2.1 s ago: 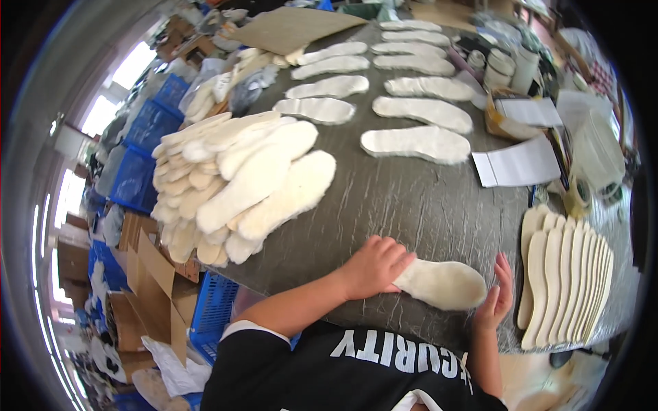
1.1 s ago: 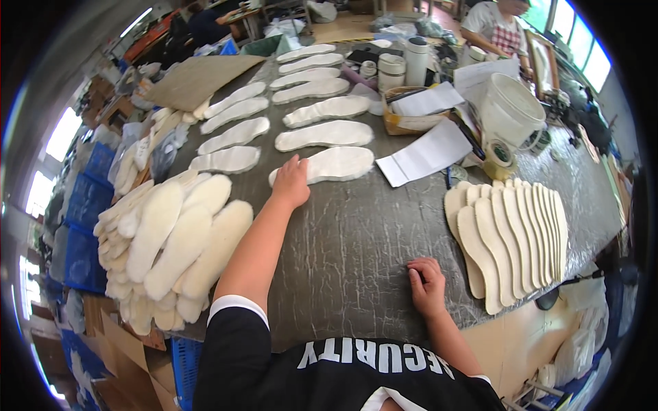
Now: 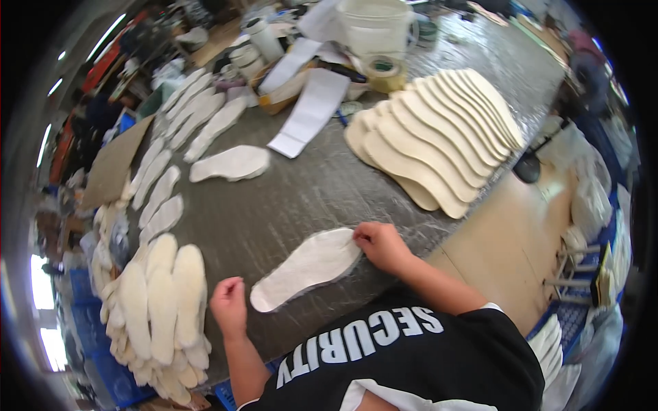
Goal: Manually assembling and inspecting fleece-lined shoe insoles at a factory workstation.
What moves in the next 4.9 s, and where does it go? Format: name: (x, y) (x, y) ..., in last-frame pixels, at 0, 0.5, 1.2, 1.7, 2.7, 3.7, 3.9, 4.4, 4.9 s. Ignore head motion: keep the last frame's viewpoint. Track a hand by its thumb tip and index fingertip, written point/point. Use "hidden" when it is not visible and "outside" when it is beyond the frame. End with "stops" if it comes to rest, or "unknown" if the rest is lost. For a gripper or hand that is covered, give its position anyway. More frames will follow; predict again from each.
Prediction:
white fleece insole lining: (306, 267) (296, 260) (296, 260) (296, 260) (341, 248) (341, 285) (341, 286) (341, 284) (312, 266)
beige felt insole base: hidden (501, 105) (506, 108) (378, 151) (314, 255) (328, 249) (328, 249) (327, 251) (317, 237)
left hand: (239, 285)/(237, 279) (395, 212)/(402, 202) (430, 188)/(435, 166) (341, 110)/(398, 106) (316, 308)/(294, 268) (323, 301)/(298, 262) (322, 301)/(299, 262) (317, 298)/(302, 261) (323, 308)/(304, 262)
right hand: (356, 241)/(353, 238) (444, 197)/(453, 187) (530, 122)/(526, 116) (414, 218)/(403, 214) (373, 256)/(362, 245) (368, 256)/(352, 246) (368, 256)/(351, 247) (367, 256)/(354, 247) (350, 286)/(318, 238)

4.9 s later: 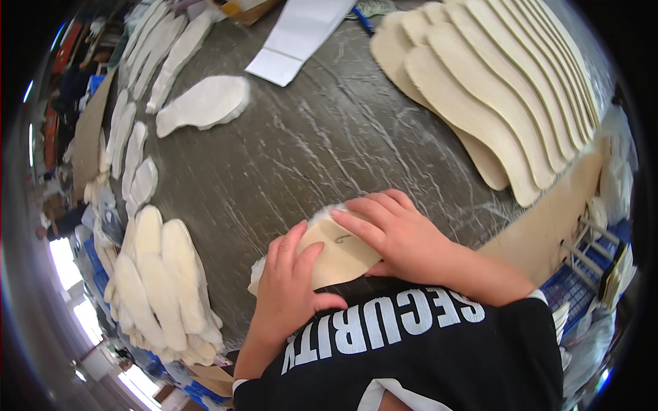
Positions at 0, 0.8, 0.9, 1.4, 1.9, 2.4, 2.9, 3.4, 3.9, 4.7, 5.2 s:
white fleece insole lining: (325, 213) (340, 226) (340, 225) (333, 225) (311, 241) (288, 244) (290, 252) (287, 237) (288, 232) (295, 225) (322, 255)
beige felt insole base: (331, 253) (333, 253) (333, 253) (328, 254) (324, 261) (326, 255) (325, 253) (329, 246) (333, 242) (344, 232) (311, 242)
left hand: (340, 298)/(314, 245) (293, 263)/(287, 259) (293, 261)/(287, 257) (297, 254)/(292, 250) (280, 279)/(273, 271) (257, 262)/(266, 256) (288, 260)/(294, 262) (286, 257)/(290, 258) (285, 259)/(287, 262) (286, 259)/(289, 259) (252, 253)/(259, 253)
right hand: (374, 271)/(333, 218) (389, 280)/(357, 221) (388, 281)/(357, 221) (371, 287)/(328, 231) (360, 277)/(321, 229) (332, 281)/(283, 255) (340, 269)/(293, 240) (341, 263)/(297, 231) (341, 261)/(299, 228) (342, 253)/(302, 219) (344, 265)/(296, 214)

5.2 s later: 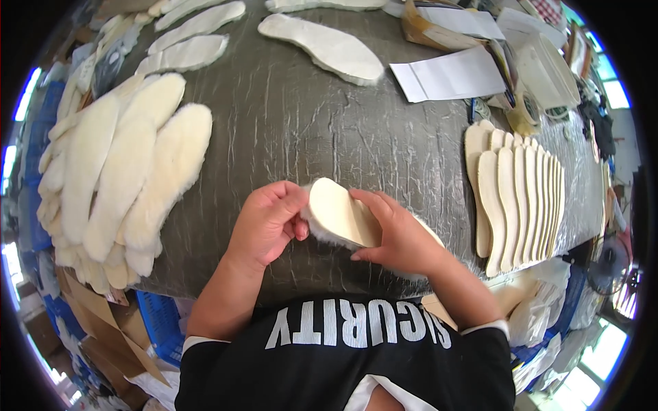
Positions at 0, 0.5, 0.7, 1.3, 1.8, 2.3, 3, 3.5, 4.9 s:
white fleece insole lining: (337, 239) (375, 274) (351, 257) (329, 263) (345, 253) (355, 241) (138, 150) stops
beige felt insole base: (360, 222) (379, 258) (364, 244) (335, 248) hidden hidden hidden hidden hidden
white fleece insole lining: (324, 46) (324, 46) (324, 46) (324, 46) (324, 46) (324, 46) (324, 46) (338, 64) (388, 218)
beige felt insole base: hidden hidden hidden hidden hidden hidden hidden (573, 229) (564, 218)
left hand: (303, 198)/(303, 203) (336, 253)/(347, 223) (321, 238)/(325, 220) (314, 266)/(311, 238) (325, 255)/(322, 240) (335, 262)/(334, 207) (230, 148)/(225, 130) (338, 101)/(335, 100) (385, 256)/(391, 246)
right hand: (358, 258)/(352, 192) (376, 276)/(325, 235) (366, 298)/(337, 248) (349, 280)/(357, 254) (348, 280)/(351, 244) (378, 253)/(391, 204) (414, 226)/(421, 212) (449, 262)/(456, 257) (556, 243)/(557, 234)

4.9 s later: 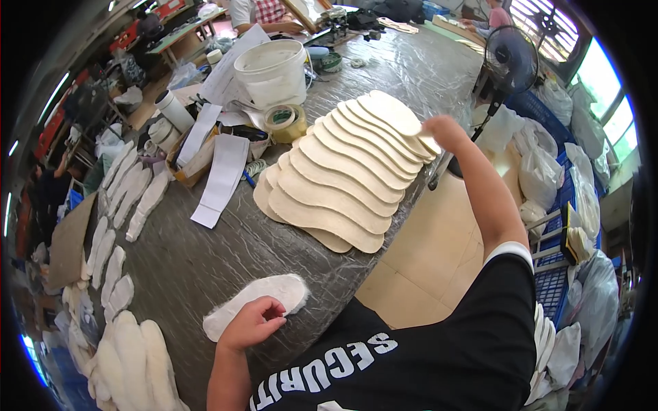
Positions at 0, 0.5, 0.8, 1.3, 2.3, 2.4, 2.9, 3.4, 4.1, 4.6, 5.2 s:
white fleece insole lining: (257, 302) (257, 302) (256, 306) (287, 287) (286, 288) (286, 287) (287, 284) (269, 289) (270, 302) (264, 303) (238, 314)
beige felt insole base: (401, 116) (209, 257) (147, 295) (260, 308) (262, 308) (262, 308) (262, 305) (271, 292) (232, 287) (225, 289) (203, 312)
left hand: (281, 322)/(280, 313) (175, 279)/(225, 223) (183, 341)/(172, 291) (248, 343)/(233, 313) (247, 340)/(236, 310) (246, 340)/(236, 309) (248, 339)/(238, 309) (276, 342)/(260, 310) (248, 328)/(243, 325) (250, 324)/(245, 319) (226, 324)/(226, 320)
right hand: (434, 130)/(426, 126) (289, 326)/(265, 319) (304, 317)/(296, 297) (312, 310)/(300, 294) (315, 316)/(297, 294) (315, 315)/(298, 293) (313, 312)/(297, 290) (305, 329)/(273, 284) (325, 332)/(290, 294) (300, 337)/(267, 301) (269, 336)/(232, 314)

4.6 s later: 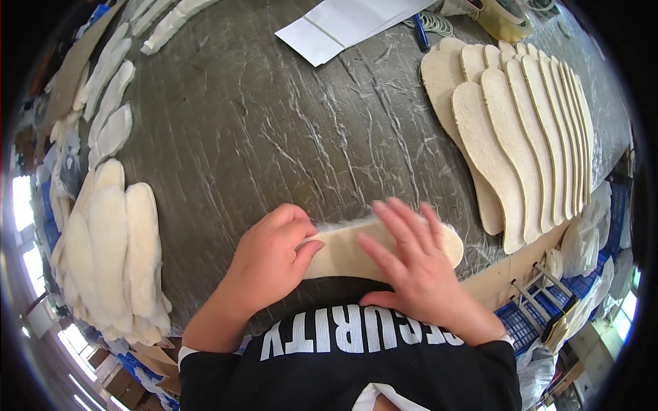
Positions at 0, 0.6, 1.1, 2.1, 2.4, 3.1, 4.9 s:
white fleece insole lining: (347, 223) (293, 229) (304, 235) (307, 219) (308, 219) (317, 239) (311, 275)
beige felt insole base: (355, 252) (364, 249) (368, 249) (369, 244) (371, 243) (376, 254) (365, 269)
left hand: (314, 247)/(308, 236) (273, 230)/(273, 222) (294, 235)/(301, 240) (297, 238)/(306, 239) (299, 237)/(306, 241) (297, 244)/(318, 236) (310, 283)/(306, 269)
right hand: (372, 295)/(363, 233) (331, 272)/(299, 235) (342, 263)/(327, 223) (345, 266)/(322, 216) (345, 266)/(324, 216) (343, 269)/(320, 249) (343, 280)/(344, 268)

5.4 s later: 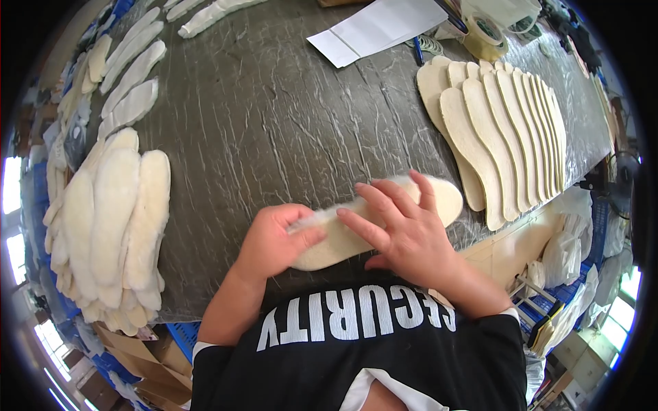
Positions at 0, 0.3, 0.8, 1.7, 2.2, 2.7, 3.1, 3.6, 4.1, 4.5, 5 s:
white fleece insole lining: (327, 214) (346, 249) (352, 239) (328, 214) (59, 236) (44, 251) stops
white fleece insole lining: (216, 14) (216, 14) (216, 14) (216, 14) (216, 14) (216, 14) (216, 14) (216, 14) (216, 14) (235, 5) (234, 20)
beige felt insole base: hidden hidden hidden hidden (572, 143) (574, 150) (569, 145) (436, 179) (269, 221) (266, 221) (272, 226)
left hand: (320, 235)/(315, 227) (311, 250)/(291, 183) (318, 234)/(321, 221) (257, 220)/(255, 210) (66, 286)/(59, 273) (54, 259)/(51, 251) (75, 221)/(72, 209) (349, 174)/(368, 168) (240, 247)/(241, 223) (206, 57)/(206, 56) (217, 59)/(219, 62)
right hand: (373, 257)/(351, 205) (382, 261)/(356, 215) (366, 267)/(370, 244) (445, 200)/(429, 158) (464, 184)/(475, 173) (550, 179)/(554, 172) (563, 169)/(559, 161) (363, 251)/(356, 226) (364, 182)/(367, 158) (316, 176)/(322, 156) (314, 184)/(320, 169)

